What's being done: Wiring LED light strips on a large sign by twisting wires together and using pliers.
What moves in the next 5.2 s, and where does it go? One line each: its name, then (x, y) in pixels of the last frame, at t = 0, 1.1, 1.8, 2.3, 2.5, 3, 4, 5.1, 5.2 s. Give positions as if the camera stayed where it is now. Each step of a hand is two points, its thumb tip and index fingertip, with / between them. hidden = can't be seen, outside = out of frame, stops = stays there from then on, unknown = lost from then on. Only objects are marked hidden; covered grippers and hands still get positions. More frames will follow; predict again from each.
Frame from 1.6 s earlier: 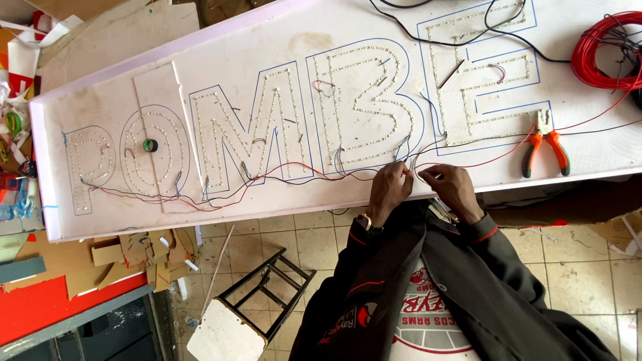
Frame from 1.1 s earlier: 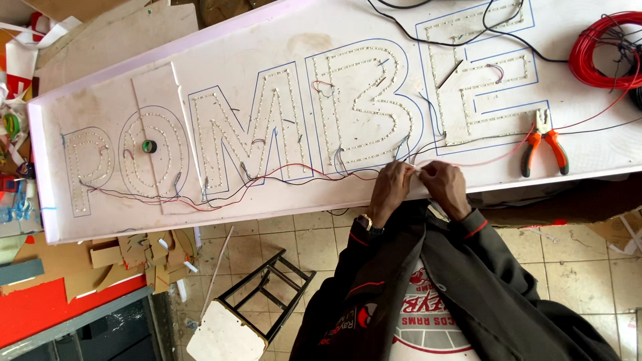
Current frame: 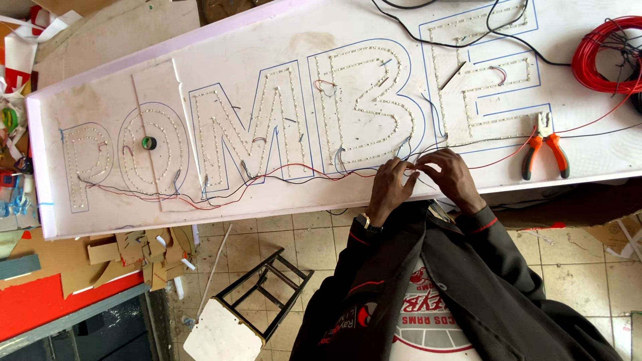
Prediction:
right hand: (417, 167)/(415, 166) (415, 161)/(418, 158) (421, 162)/(421, 165) (410, 166)/(407, 172) (413, 173)/(412, 176) (411, 175)/(412, 151) (426, 164)/(425, 163) (417, 166)/(418, 169) (417, 164)/(417, 167)

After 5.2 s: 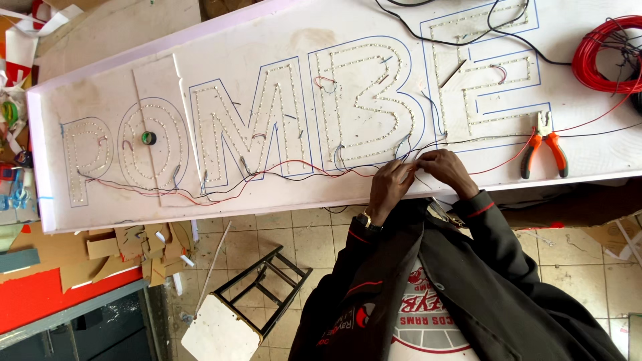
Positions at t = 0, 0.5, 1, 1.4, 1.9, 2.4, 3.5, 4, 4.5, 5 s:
right hand: (416, 161)/(415, 165) (411, 174)/(416, 174) (414, 162)/(416, 164) (422, 163)/(424, 167) (414, 171)/(418, 173) (411, 164)/(414, 165) (408, 167)/(407, 165) (412, 165)/(414, 167) (413, 165)/(414, 163) (419, 156)/(420, 157)

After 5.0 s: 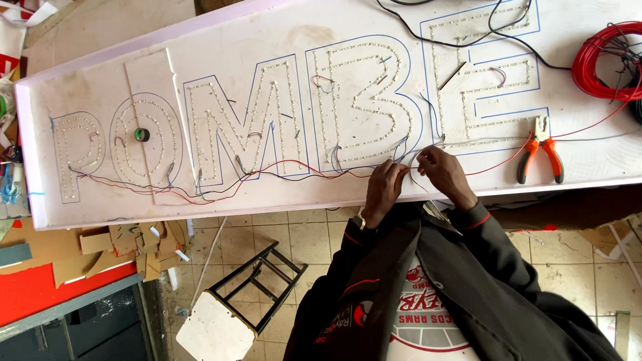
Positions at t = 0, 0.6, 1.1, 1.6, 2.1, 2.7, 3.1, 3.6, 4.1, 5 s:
right hand: (418, 159)/(419, 159) (412, 168)/(412, 165) (409, 171)/(411, 165) (411, 169)/(413, 170) (417, 185)/(431, 184) (412, 173)/(413, 171) (411, 169)/(413, 166) stops

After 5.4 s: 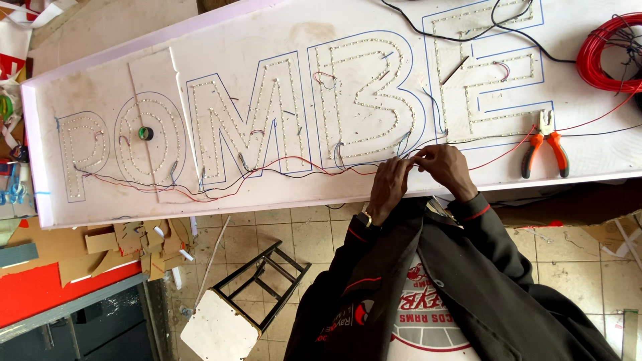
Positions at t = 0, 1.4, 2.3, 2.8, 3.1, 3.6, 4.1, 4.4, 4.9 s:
right hand: (413, 159)/(415, 159) (415, 158)/(417, 159) (413, 170)/(413, 166) (419, 164)/(416, 169) (419, 168)/(414, 160) (414, 164)/(416, 165) (425, 155)/(423, 157) (416, 168)/(414, 164) (417, 172)/(417, 169)

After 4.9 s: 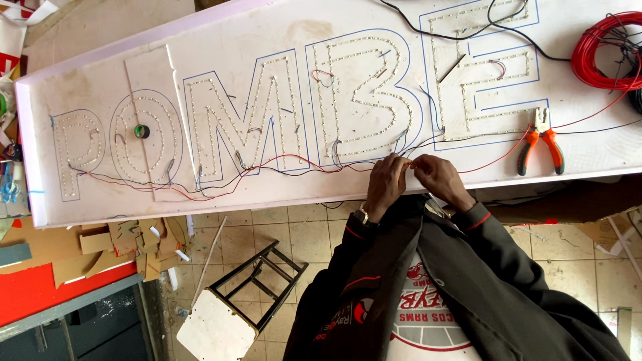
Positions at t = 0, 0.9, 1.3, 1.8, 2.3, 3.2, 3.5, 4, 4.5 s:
left hand: (407, 165)/(410, 164) (408, 175)/(411, 176) (399, 166)/(400, 165) (403, 159)/(402, 155) (407, 162)/(408, 158) (405, 153)/(405, 150) (402, 152)/(403, 149) (405, 157)/(404, 151) (406, 157)/(408, 153)
right hand: (414, 170)/(413, 167) (413, 169)/(416, 177) (421, 155)/(421, 154) (424, 125)/(428, 125) (443, 144)/(431, 138) (414, 159)/(417, 158) (429, 153)/(437, 163) (413, 163)/(414, 161) (412, 162)/(411, 158)

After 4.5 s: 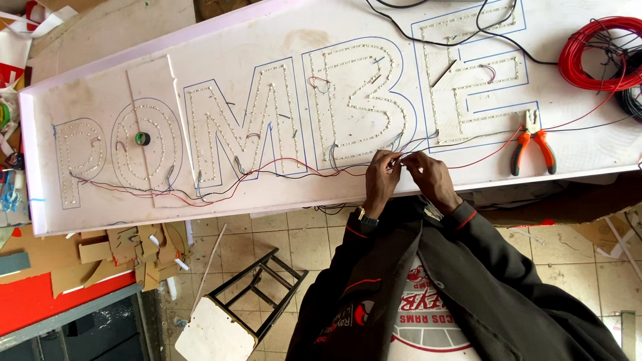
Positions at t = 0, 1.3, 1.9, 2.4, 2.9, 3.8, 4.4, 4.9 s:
right hand: (407, 164)/(406, 160) (401, 158)/(403, 157) (408, 152)/(409, 152) (407, 164)/(409, 157) (404, 158)/(406, 159) (408, 150)/(412, 148) (406, 166)/(404, 161) (403, 165)/(405, 167)

